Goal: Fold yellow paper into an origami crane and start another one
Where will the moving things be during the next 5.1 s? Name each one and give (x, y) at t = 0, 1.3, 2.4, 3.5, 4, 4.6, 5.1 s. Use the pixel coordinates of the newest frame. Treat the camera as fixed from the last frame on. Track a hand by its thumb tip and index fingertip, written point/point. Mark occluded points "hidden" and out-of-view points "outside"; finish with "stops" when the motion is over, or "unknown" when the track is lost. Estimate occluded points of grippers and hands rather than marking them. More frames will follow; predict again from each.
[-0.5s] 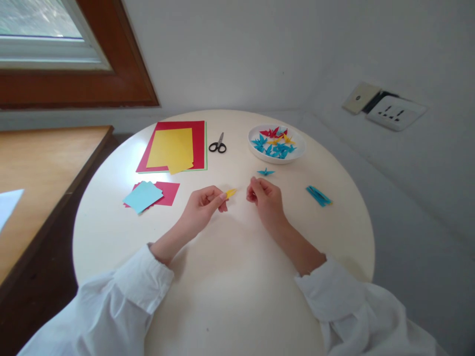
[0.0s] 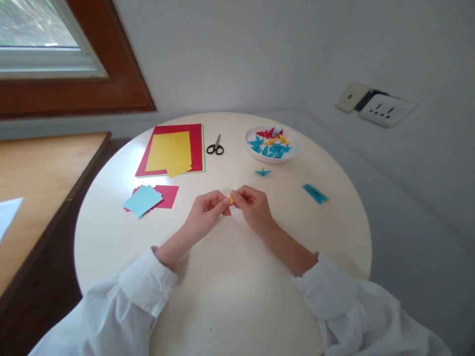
left hand: (234, 200)/(228, 212) (228, 199)/(228, 196) (233, 199)/(230, 199) (232, 197)/(223, 198) stops
right hand: (230, 193)/(236, 204) (230, 202)/(226, 200) (230, 199)/(232, 198) (229, 199)/(232, 200) (230, 196)/(237, 190) (231, 196)/(236, 191) (228, 197)/(232, 186)

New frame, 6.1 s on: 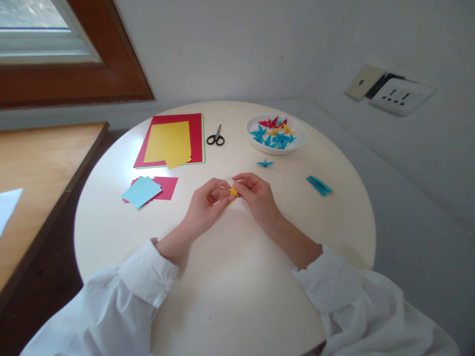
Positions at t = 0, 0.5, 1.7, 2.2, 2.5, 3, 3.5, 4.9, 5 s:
left hand: (238, 196)/(230, 191) (235, 194)/(231, 189) (231, 188)/(227, 188) (230, 189)/(227, 190) (232, 190)/(228, 192) (232, 191)/(227, 195) (225, 185)/(223, 191) stops
right hand: (232, 184)/(234, 181) (229, 185)/(228, 190) (230, 190)/(225, 195) (230, 190)/(227, 197) (231, 191)/(231, 200) (232, 192)/(233, 204) (223, 195)/(228, 197) stops

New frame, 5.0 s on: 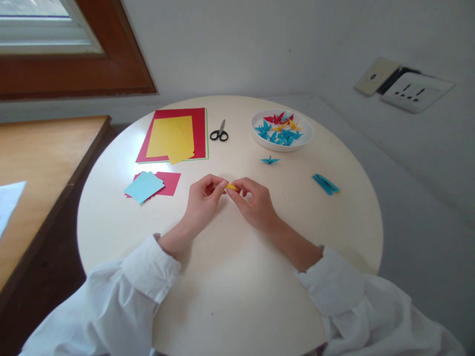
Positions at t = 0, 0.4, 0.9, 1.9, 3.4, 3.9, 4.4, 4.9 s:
right hand: (228, 189)/(229, 192) (230, 188)/(230, 190) (232, 187)/(232, 191) (233, 186)/(230, 182) (233, 185)/(238, 173) (235, 187)/(239, 174) (231, 189)/(234, 174) (232, 188)/(236, 176)

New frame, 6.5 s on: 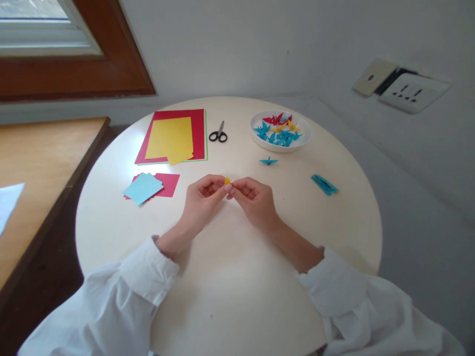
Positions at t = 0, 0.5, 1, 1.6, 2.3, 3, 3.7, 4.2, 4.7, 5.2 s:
small yellow origami crane: (227, 182) (225, 184) (230, 185) (228, 183) (230, 185) (233, 192) (231, 187) (229, 185) stops
right hand: (225, 189)/(228, 191) (225, 189)/(228, 191) (230, 189)/(227, 193) (235, 182)/(239, 182) (232, 191)/(234, 179) (232, 198)/(239, 191) (234, 191)/(237, 191) (231, 188)/(236, 188) (230, 190)/(235, 188) (227, 192)/(232, 191)

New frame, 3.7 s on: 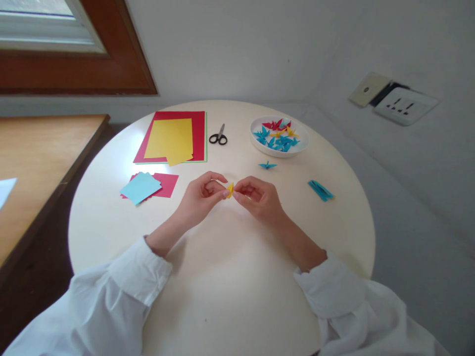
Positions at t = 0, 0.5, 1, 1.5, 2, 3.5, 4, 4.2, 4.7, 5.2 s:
small yellow origami crane: (230, 190) (228, 188) (227, 187) (225, 186) (225, 186) (226, 188) (224, 187) (222, 185) (220, 182) (222, 185)
left hand: (235, 191)/(226, 185) (234, 188)/(223, 183) (233, 189)/(223, 187) (235, 189)/(221, 188) (234, 189)/(221, 191) (231, 191)/(221, 192) (230, 191)/(219, 191) (228, 188)/(216, 188) (227, 186)/(216, 176) (227, 189)/(212, 185)

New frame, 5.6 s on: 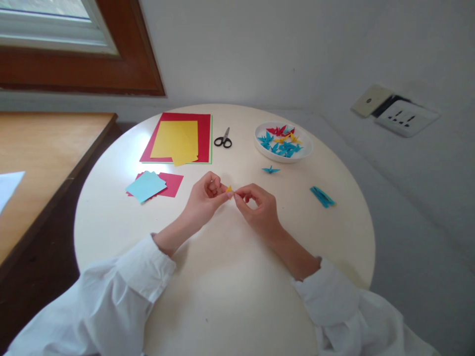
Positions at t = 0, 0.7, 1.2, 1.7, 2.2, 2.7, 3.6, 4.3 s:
left hand: (235, 194)/(218, 189) (234, 193)/(216, 190) (233, 192)/(214, 191) (234, 189)/(218, 189) (232, 187)/(216, 190) (235, 190)/(227, 187) (232, 191)/(226, 196) (230, 188)/(227, 194)
right hand: (236, 196)/(235, 200) (235, 196)/(235, 200) (238, 198)/(240, 203) (229, 197)/(229, 202) (226, 200)/(227, 202) (230, 201)/(233, 207) (226, 200)/(231, 206) (229, 197)/(223, 196)

